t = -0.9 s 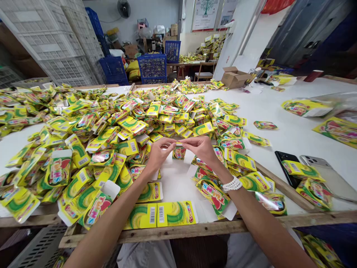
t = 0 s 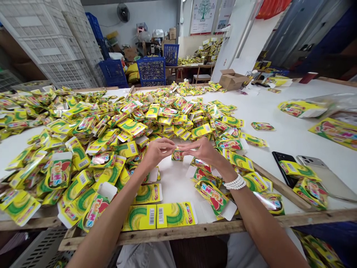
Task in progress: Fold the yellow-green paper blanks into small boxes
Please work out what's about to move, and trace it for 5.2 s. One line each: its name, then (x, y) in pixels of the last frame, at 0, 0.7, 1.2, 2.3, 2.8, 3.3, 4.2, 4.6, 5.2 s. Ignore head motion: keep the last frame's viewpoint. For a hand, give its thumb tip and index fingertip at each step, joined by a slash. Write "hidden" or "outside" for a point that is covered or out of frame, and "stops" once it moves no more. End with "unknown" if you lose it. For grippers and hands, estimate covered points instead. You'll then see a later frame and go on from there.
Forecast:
yellow-green paper box: (177, 154) (178, 152) (185, 147) hidden hidden hidden hidden hidden hidden
yellow-green paper box: hidden hidden hidden hidden hidden (168, 136) (180, 152) (179, 150) (179, 149)
left hand: (175, 149)/(177, 149) (176, 151)/(173, 142) (165, 150)/(171, 135) (154, 148)/(166, 143) (156, 149)/(168, 147) (157, 134)/(155, 132) (179, 152)/(172, 142) stops
right hand: (180, 154)/(177, 149) (181, 150)/(177, 144) (182, 142)/(188, 147) (178, 148)/(177, 144) (179, 148)/(178, 145) (178, 147)/(179, 134) (181, 157)/(181, 154) (181, 150)/(179, 149) (182, 149)/(184, 141)

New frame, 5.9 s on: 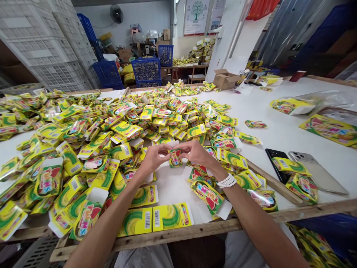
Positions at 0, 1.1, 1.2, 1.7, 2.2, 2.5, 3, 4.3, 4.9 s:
yellow-green paper box: (175, 156) (176, 159) (176, 159) (176, 162) (176, 164) (175, 161) (177, 161) hidden hidden
yellow-green paper box: hidden hidden hidden hidden hidden hidden hidden (166, 143) (170, 150)
left hand: (173, 155)/(173, 153) (175, 149)/(173, 152) (174, 151)/(173, 152) (177, 156)/(173, 160) (178, 166)/(175, 167) (176, 159)/(174, 161) (176, 161)/(174, 162) (161, 148)/(165, 142) (174, 145)/(161, 137)
right hand: (176, 156)/(171, 150) (175, 150)/(174, 150) (176, 151)/(174, 151) (177, 155)/(175, 154) (181, 165)/(178, 159) (179, 158)/(176, 154) (177, 159)/(172, 157) unknown

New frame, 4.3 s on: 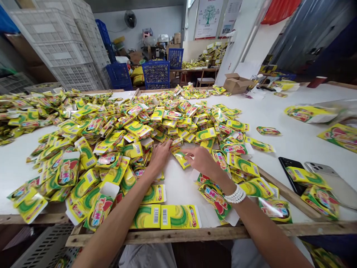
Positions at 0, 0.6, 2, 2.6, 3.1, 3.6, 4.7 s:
yellow-green paper box: (175, 144) (180, 151) (180, 154) (182, 155) (184, 154) (184, 154) (182, 157)
left hand: (169, 149)/(173, 143) (184, 147)/(171, 139) (186, 154)/(179, 145) (186, 156)/(180, 150) (189, 163)/(183, 145) (187, 161)/(182, 150) (182, 154)/(179, 154)

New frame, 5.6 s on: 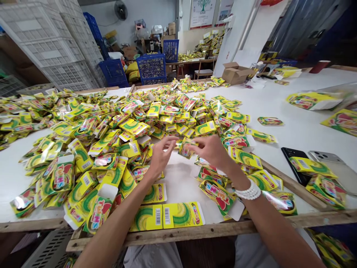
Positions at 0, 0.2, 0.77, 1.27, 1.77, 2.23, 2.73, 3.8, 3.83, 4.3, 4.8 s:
yellow-green paper box: (187, 148) (331, 98) hidden hidden hidden hidden hidden hidden hidden hidden hidden
yellow-green paper box: hidden (183, 146) (180, 146) (184, 144) (182, 149) (184, 149) (184, 151) (183, 154) (183, 154) (184, 153) hidden
left hand: (175, 141)/(177, 142) (163, 139)/(165, 139) (164, 144)/(167, 142) (182, 145)/(174, 138) (181, 150)/(175, 142) (180, 151)/(180, 143) (180, 152)/(182, 145) (180, 148)/(181, 148) (180, 149)/(181, 148) (177, 144)/(178, 146) (155, 154)/(162, 147)
right hand: (187, 144)/(189, 146) (260, 120)/(259, 101) (183, 152)/(179, 142) (180, 143)/(181, 133) (180, 146)/(182, 140) (187, 139)/(185, 133) (184, 135)/(181, 139) unknown

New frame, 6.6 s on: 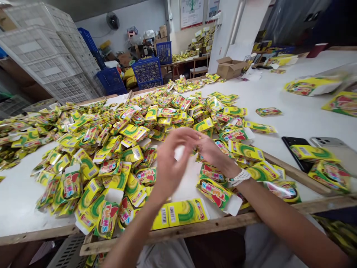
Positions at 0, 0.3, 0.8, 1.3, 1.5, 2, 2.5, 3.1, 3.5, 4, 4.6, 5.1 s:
yellow-green paper box: hidden (184, 141) (178, 148) (179, 150) (181, 151) (182, 154) (180, 154) (245, 117) hidden hidden hidden hidden
yellow-green paper box: (222, 149) (222, 149) (222, 149) (222, 149) (222, 149) (222, 149) (222, 149) (222, 149) (222, 149) (224, 154) (189, 142) (171, 145)
left hand: (181, 135)/(182, 133) (185, 141)/(175, 134) (176, 146)/(171, 142) (181, 148)/(178, 149) (182, 149)/(176, 147) (180, 147)/(181, 147) (178, 149)/(181, 149) (165, 144)/(170, 141) (166, 151)/(173, 144) (168, 152)/(176, 146) (186, 147)/(175, 141) (170, 140)/(160, 137)
right hand: (186, 139)/(187, 134) (183, 141)/(188, 132) (181, 149)/(180, 140) (182, 149)/(179, 146) (184, 140)/(180, 137) (183, 145)/(180, 143) (184, 150)/(176, 149) (245, 114)/(235, 100) (208, 143)/(207, 133) (215, 146)/(211, 131) (192, 132)/(194, 131) (178, 148)/(186, 143)

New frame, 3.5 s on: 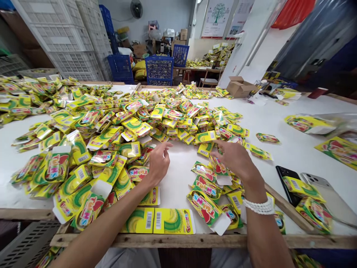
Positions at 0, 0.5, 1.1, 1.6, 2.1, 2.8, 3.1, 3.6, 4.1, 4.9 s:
yellow-green paper box: (221, 168) (224, 169) (192, 149) (174, 148) (176, 153) (183, 155) (182, 156) (184, 157) stops
left hand: (164, 151)/(173, 146) (166, 154)/(176, 149) (187, 153)/(176, 144) (173, 142)/(162, 137) (179, 154)/(174, 146) (184, 155)/(178, 144) (183, 155)/(178, 150) (184, 154)/(174, 145) (184, 151)/(183, 148) (181, 150)/(179, 150)
right hand: (208, 154)/(208, 143) (214, 158)/(213, 143) (196, 139)/(197, 138) (179, 152)/(186, 148) (179, 152)/(180, 143) (185, 152)/(179, 145) (183, 154)/(179, 140) (182, 150)/(180, 146) (182, 149)/(182, 147) (182, 154)/(176, 151)

